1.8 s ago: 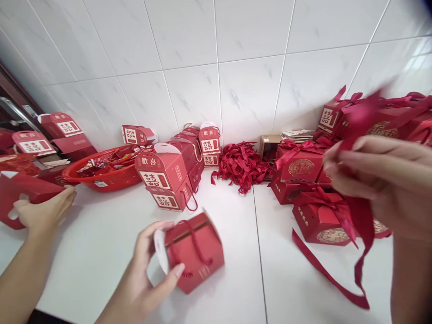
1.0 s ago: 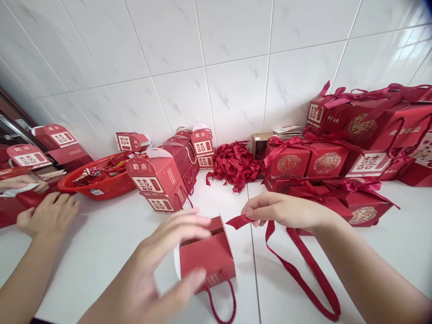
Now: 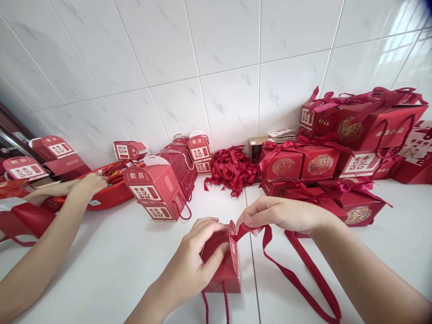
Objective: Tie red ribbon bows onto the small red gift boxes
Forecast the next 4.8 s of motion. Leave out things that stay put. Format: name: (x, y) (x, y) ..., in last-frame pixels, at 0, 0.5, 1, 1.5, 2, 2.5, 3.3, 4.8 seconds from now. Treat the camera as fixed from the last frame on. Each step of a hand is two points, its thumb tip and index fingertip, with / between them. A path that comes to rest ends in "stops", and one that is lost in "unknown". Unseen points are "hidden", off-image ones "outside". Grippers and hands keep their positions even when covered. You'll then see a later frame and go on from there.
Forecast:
red gift box with rope handles: (220, 260) (224, 261) (223, 263) (219, 258) (234, 267) (238, 272) (242, 275) (242, 275)
single red satin ribbon: (290, 268) (292, 269) (288, 274) (261, 243) (225, 241) (219, 257) (224, 254) (232, 249)
left hand: (225, 243)/(232, 234) (225, 244)/(232, 235) (214, 234)/(217, 236) (207, 248)/(196, 221) (208, 256)/(198, 234) (221, 260)/(207, 235) (208, 248)/(211, 240) (139, 280)/(147, 289)
right hand: (248, 226)/(242, 238) (250, 229)/(257, 241) (234, 218)/(231, 206) (270, 175)/(271, 194) (221, 232)/(227, 239) (222, 245)/(226, 259) (223, 246)/(230, 260) (238, 231)/(237, 234)

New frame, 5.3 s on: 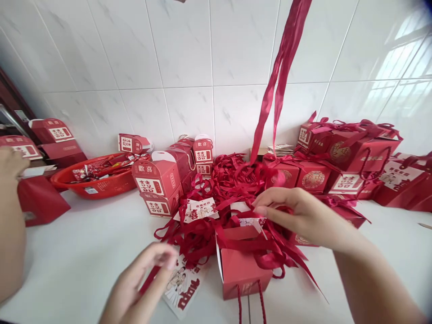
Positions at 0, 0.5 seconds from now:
single red satin ribbon: (240, 238) (224, 241)
right hand: (258, 212)/(255, 217) (234, 257)/(218, 247)

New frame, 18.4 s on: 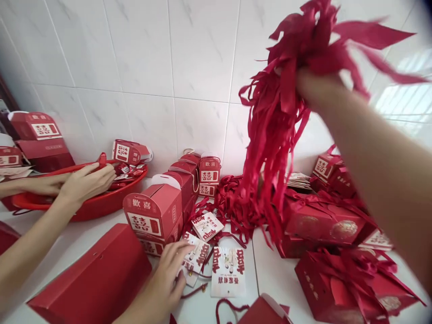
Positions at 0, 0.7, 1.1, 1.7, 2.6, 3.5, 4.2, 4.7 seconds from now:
bunch of red ribbons: hidden (239, 213) (240, 198) stops
red box with bow and gold emblem: (385, 290) (385, 290) (385, 290) (385, 290) (387, 278) (415, 312) stops
red box with bow and gold emblem: (307, 221) (307, 221) (307, 221) (307, 221) (307, 221) (311, 213) (314, 219) (314, 219)
white and red printed card: (192, 256) (190, 258) (191, 255) (197, 259) (201, 252) stops
left hand: (181, 270)/(196, 249) (188, 278)/(192, 254) (188, 282)/(194, 256) (198, 279)/(199, 252) (291, 243)/(270, 201) (304, 231)/(276, 191) (268, 243)/(260, 229) (246, 223)/(246, 221)

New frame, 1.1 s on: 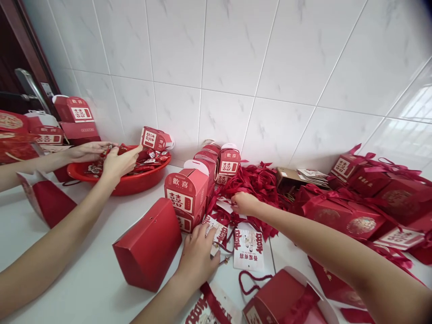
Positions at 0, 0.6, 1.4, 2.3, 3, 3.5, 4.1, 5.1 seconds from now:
red box with bow and gold emblem: (337, 283) (337, 283) (341, 268) (351, 272) (351, 272) (351, 272) (343, 267) (397, 320)
red box with bow and gold emblem: (391, 268) (391, 268) (399, 266) (424, 294) (424, 294) (424, 294) (408, 291) outside
red box with bow and gold emblem: (323, 216) (323, 216) (323, 216) (330, 205) (334, 210) (334, 210) (334, 210) (332, 206)
white and red printed card: (216, 231) (222, 235) (229, 228) (229, 228) (229, 228) (229, 228) (229, 228) hidden
left hand: (214, 252)/(217, 232) (224, 250)/(224, 229) (310, 229)/(288, 192) (322, 221)/(295, 184) (286, 228)/(277, 217) (265, 210)/(263, 208) (302, 270)/(290, 264) (342, 214)/(323, 177)
right hand: (229, 213)/(231, 205) (287, 216)/(286, 221) (378, 296)/(340, 236) (399, 269)/(382, 237) outside/(414, 245) (350, 217)/(322, 210) (369, 296)/(342, 241) outside/(388, 283)

